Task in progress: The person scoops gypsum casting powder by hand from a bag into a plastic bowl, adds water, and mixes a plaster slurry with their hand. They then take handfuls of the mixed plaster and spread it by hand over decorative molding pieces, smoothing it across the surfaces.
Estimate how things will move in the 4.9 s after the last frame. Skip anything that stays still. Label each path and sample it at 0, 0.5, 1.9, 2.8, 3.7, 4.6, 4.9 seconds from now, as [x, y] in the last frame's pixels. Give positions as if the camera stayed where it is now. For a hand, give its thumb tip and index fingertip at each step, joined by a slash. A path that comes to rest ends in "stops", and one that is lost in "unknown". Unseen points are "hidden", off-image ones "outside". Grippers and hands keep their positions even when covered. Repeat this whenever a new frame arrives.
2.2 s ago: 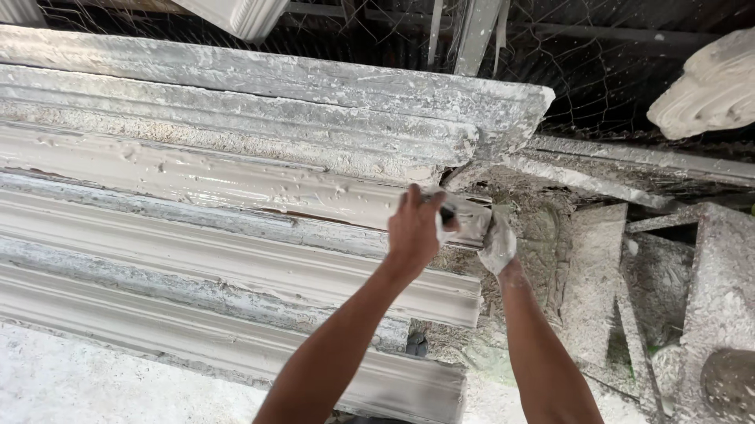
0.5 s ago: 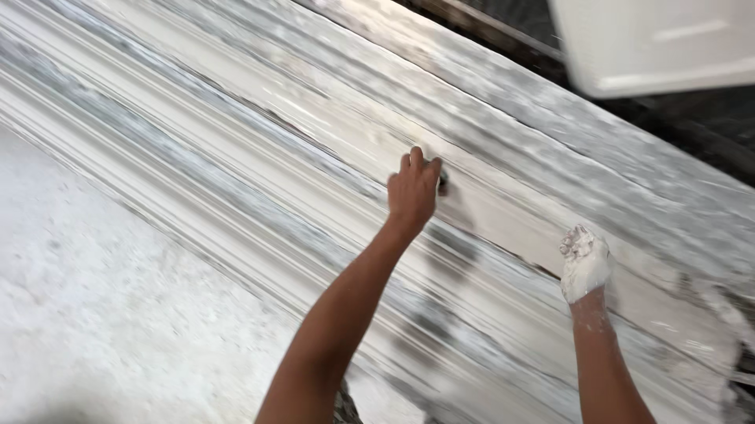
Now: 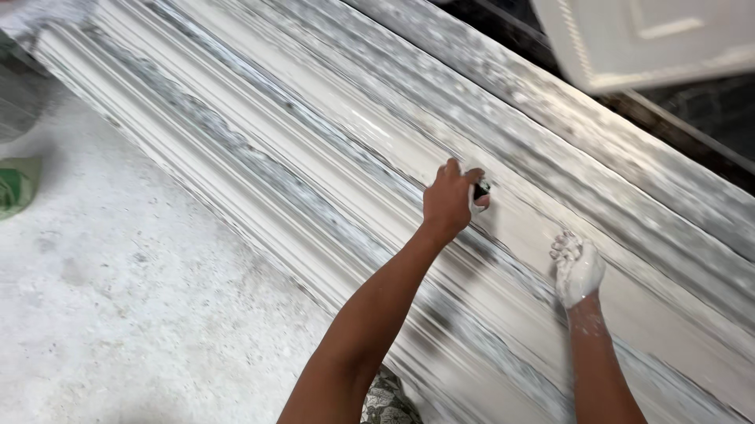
black-handled scraper: [479, 190] [307, 67] outside outside hidden hidden hidden
left hand: [477, 198]/[480, 175] [293, 63]/[282, 38] outside [219, 27]/outside [423, 168]/[383, 154] [671, 342]/[628, 312] outside/[729, 390]
right hand: [587, 228]/[563, 224] [389, 89]/[375, 92] outside [197, 4]/outside [422, 158]/[410, 143] [684, 330]/[654, 303] outside/[752, 375]

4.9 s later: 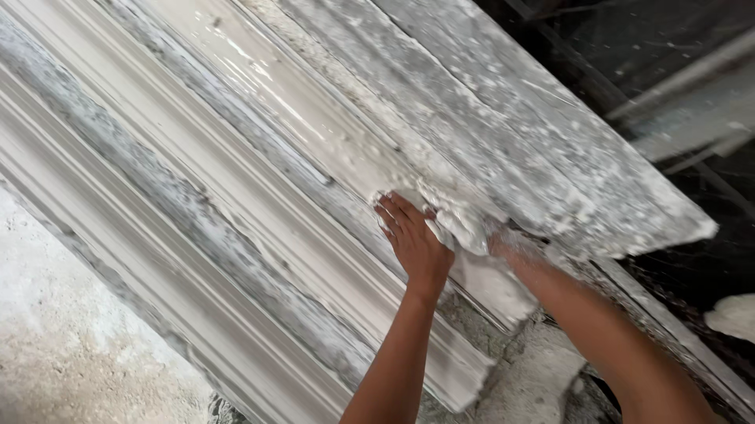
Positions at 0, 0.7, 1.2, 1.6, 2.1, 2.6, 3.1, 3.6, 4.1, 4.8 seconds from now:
long molding coated in wet plaster: [295, 106] [295, 106] [295, 106] [295, 106] [295, 106] [295, 106] [309, 96] [323, 94] [313, 106] [301, 105]
left hand: [434, 229]/[391, 193] [562, 360]/[523, 323] [496, 369]/[501, 351] [476, 365]/[476, 336] [478, 368]/[476, 338] [502, 311]/[498, 303] [467, 287]/[468, 286] [461, 283]/[459, 290] [460, 292]/[449, 288] [461, 292]/[453, 290]
right hand: [441, 210]/[426, 185] [527, 336]/[516, 340] [525, 204]/[518, 236] [577, 285]/[543, 276] [554, 277]/[531, 277] [555, 264]/[550, 256] [497, 251]/[498, 251] [483, 254]/[480, 256] [482, 257]/[479, 253] [479, 256]/[475, 260]

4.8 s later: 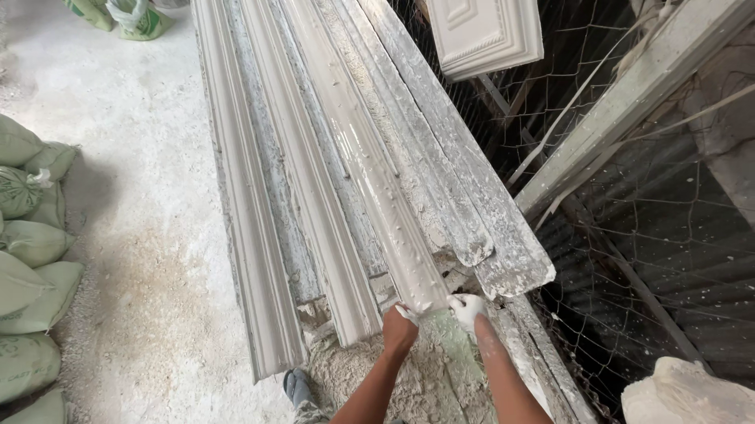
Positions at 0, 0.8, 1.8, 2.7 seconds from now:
left hand: [415, 308]/[411, 307] [412, 306]/[412, 311] [416, 336]/[410, 321] outside
right hand: [440, 289]/[439, 295] [442, 296]/[436, 299] [466, 339]/[459, 350] outside

